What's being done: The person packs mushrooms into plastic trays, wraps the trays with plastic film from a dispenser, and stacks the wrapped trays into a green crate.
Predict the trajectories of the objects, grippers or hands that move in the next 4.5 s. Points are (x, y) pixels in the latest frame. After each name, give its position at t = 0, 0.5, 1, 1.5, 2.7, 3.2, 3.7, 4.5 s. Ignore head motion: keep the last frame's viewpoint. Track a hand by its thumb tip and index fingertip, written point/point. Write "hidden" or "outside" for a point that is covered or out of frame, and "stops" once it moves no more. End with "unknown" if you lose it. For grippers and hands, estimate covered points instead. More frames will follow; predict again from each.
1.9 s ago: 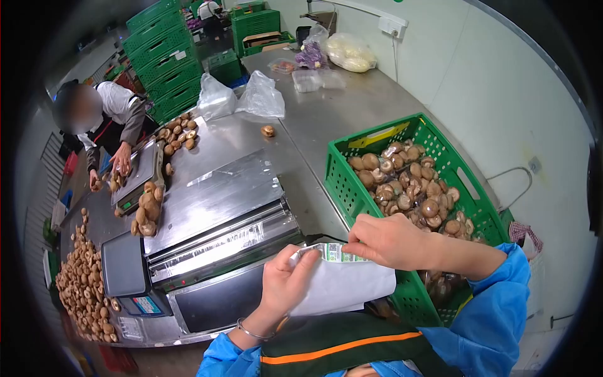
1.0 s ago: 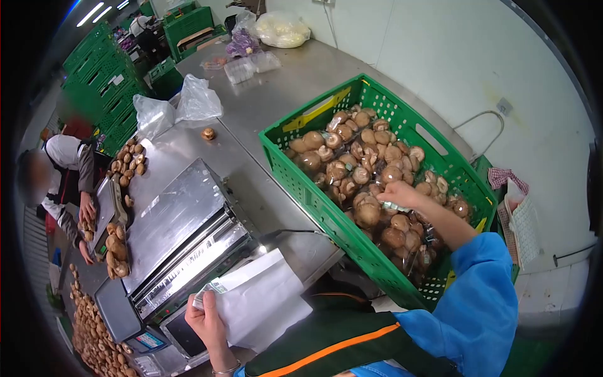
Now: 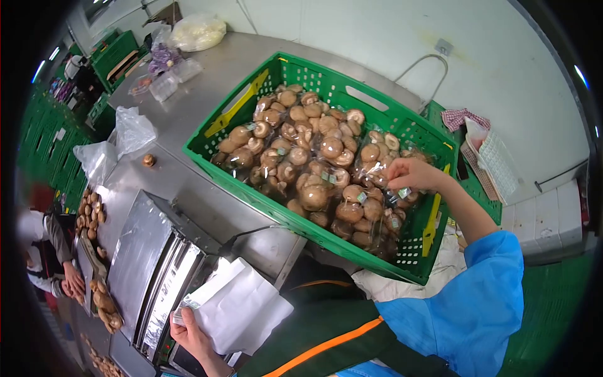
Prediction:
white label backing sheet: (239, 309) (249, 296) (274, 267) (268, 278) (225, 313) hidden hidden hidden
left hand: (183, 308)/(189, 309) (196, 289)/(200, 293) (231, 265)/(224, 253) (237, 262)/(237, 259) (165, 311)/(177, 319) unknown
right hand: (393, 187)/(392, 181) (421, 151)/(419, 141) (381, 123)/(374, 112) (261, 257)/(244, 240) (349, 112)/(355, 104) unknown

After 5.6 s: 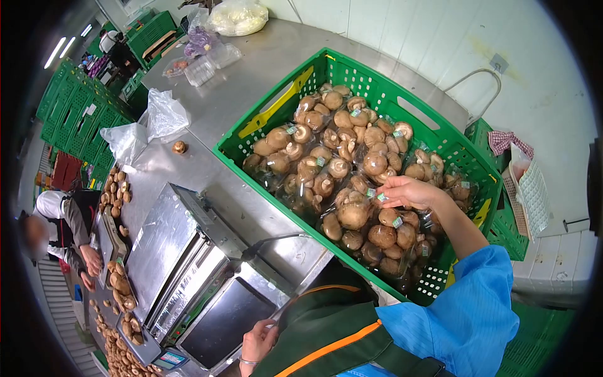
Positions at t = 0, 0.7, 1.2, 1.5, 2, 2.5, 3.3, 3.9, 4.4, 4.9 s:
small green sticker label: (382, 198) (388, 194) (394, 186) (357, 169) (153, 345) (116, 308) (137, 335) (125, 302) (117, 271) (135, 309)
clear tray of mushrooms: (121, 285) (121, 285) (121, 285) (121, 285) (121, 285) (121, 289) (144, 276) (144, 276) (144, 276) (153, 287)
clear plastic wrapping film: (190, 296) (190, 296) (190, 296) (190, 296) (190, 296) (190, 296) (203, 290) (200, 299) (179, 255) (190, 280)
left hand: (276, 329)/(273, 323) (278, 328)/(274, 322) (276, 323)/(273, 316) (217, 297)/(210, 286) (156, 341)/(140, 329) (119, 303)/(108, 300) (140, 329)/(134, 323) (153, 350)/(160, 356) (114, 268)/(115, 261) (127, 300)/(137, 288)
right hand: (384, 191)/(382, 193) (389, 188)/(379, 187) (394, 179)/(384, 181) (357, 173)/(357, 174) (147, 345)/(149, 339) (110, 289)/(105, 283) (162, 276)/(156, 266) (187, 299)/(192, 302) (123, 240)/(129, 241) (136, 260)/(151, 268)

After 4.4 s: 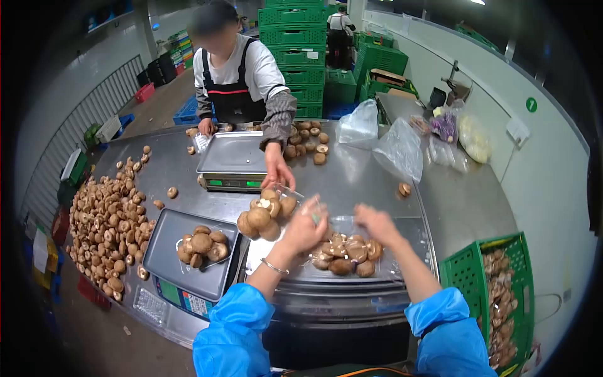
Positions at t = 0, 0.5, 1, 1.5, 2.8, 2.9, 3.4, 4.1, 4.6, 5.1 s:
small green sticker label: (317, 217) (303, 269) (286, 325) (252, 341) outside outside outside hidden hidden hidden
clear tray of mushrooms: (346, 254) (341, 270) (349, 353) (336, 347) (403, 372) (400, 374) (375, 360) (499, 338) (483, 374) (487, 371)
clear tray of mushrooms: (268, 214) (268, 214) (268, 214) (268, 214) (268, 214) (268, 214) (268, 214) (268, 214) (264, 213) (321, 229)
clear plastic wrapping film: (347, 259) (341, 287) (345, 318) (338, 293) stops
left hand: (322, 213)/(326, 208) (316, 256)/(317, 251) (304, 350)/(310, 336) (262, 332)/(268, 337) outside/(412, 351) outside/(411, 358) (342, 354)/(342, 334) (400, 345)/(417, 313) (272, 201)/(264, 189) (324, 236)/(319, 213)
right hand: (367, 211)/(359, 214) (369, 240)/(360, 256) (386, 321)/(376, 335) (388, 354)/(387, 357) (428, 371)/(423, 362) outside/(393, 376) outside/(426, 374) (517, 343)/(513, 334) (496, 365)/(504, 370) (488, 369)/(511, 361)

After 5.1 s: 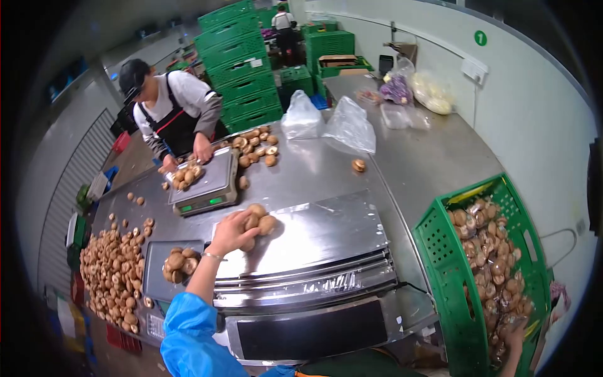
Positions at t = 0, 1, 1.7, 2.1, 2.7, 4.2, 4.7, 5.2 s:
clear tray of mushrooms: (253, 226) (288, 243) (288, 243) (286, 241) (298, 326) (296, 367) (386, 347) (488, 211)
clear tray of mushrooms: (187, 176) (187, 176) (187, 176) (187, 176) (187, 176) (187, 176) (187, 176) (237, 227)
clear plastic wrapping film: (306, 286) (312, 284) (310, 285) (319, 267) (302, 288) stops
left hand: (256, 231)/(250, 212) (256, 281)/(246, 265) (192, 283)/(198, 305) (269, 222)/(279, 222) (265, 333)/(275, 310) (266, 358)/(287, 357) (312, 315)/(313, 285) (240, 221)/(234, 211)
right hand: (504, 333)/(530, 319) (366, 271)/(373, 264) (418, 238)/(426, 243) (314, 213)/(312, 216) (347, 294)/(340, 301) (328, 368)/(325, 362) (425, 300)/(406, 304) (508, 194)/(513, 202)

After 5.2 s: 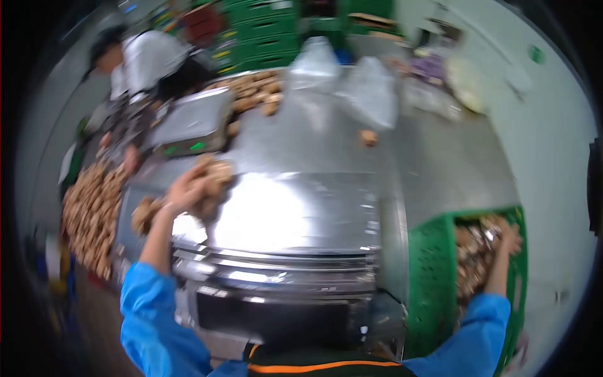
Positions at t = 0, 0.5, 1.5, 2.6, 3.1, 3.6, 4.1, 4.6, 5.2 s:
clear tray of mushrooms: (211, 184) (238, 228) (225, 230) (232, 254) (250, 315) (255, 352) outside (497, 270) (494, 239)
clear plastic wrapping film: (278, 275) (278, 275) (270, 278) (278, 259) stops
left hand: (209, 183)/(206, 168) (227, 231)/(222, 204) (179, 284)/(178, 291) (196, 232)/(212, 237) (204, 299)/(211, 302) (230, 337)/(233, 342) outside (338, 337)/(342, 331) (248, 319)/(250, 315)
right hand: (515, 227)/(517, 237) (449, 223)/(450, 210) (323, 300)/(335, 317) (273, 220)/(276, 222) (304, 325)/(305, 327) (291, 353)/(293, 352) outside (512, 271)/(505, 270) (506, 247)/(515, 246)

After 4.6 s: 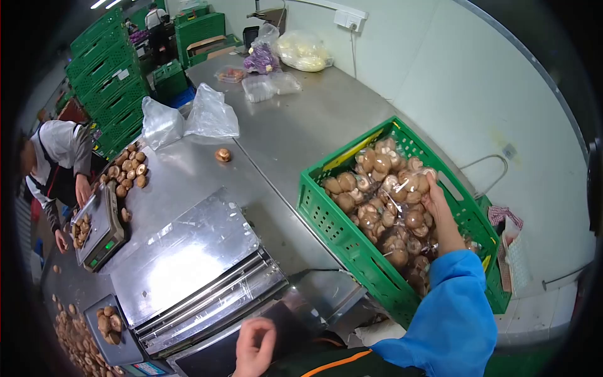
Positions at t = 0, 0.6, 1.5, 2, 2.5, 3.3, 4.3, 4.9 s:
clear tray of mushrooms: (411, 184) (382, 162) hidden hidden hidden hidden hidden hidden
clear tray of mushrooms: (109, 324) (109, 324) (112, 322) (161, 265) (173, 264) (173, 264) (243, 349) outside
clear plastic wrapping film: (212, 309) (212, 309) (212, 309) (212, 309) (220, 303) (191, 262) (205, 310) (205, 310)
left hand: (273, 333)/(271, 327) (198, 354)/(196, 351) (102, 330)/(103, 325) (134, 272)/(132, 259) (155, 340)/(149, 343) (122, 247)/(131, 241) (191, 362)/(199, 363) outside
right hand: (428, 174)/(421, 178) (399, 160)/(412, 153) (94, 318)/(99, 303) (142, 256)/(154, 238) (240, 288)/(257, 283) (162, 219)/(164, 220) (263, 333)/(267, 339) (283, 372)/(282, 369)

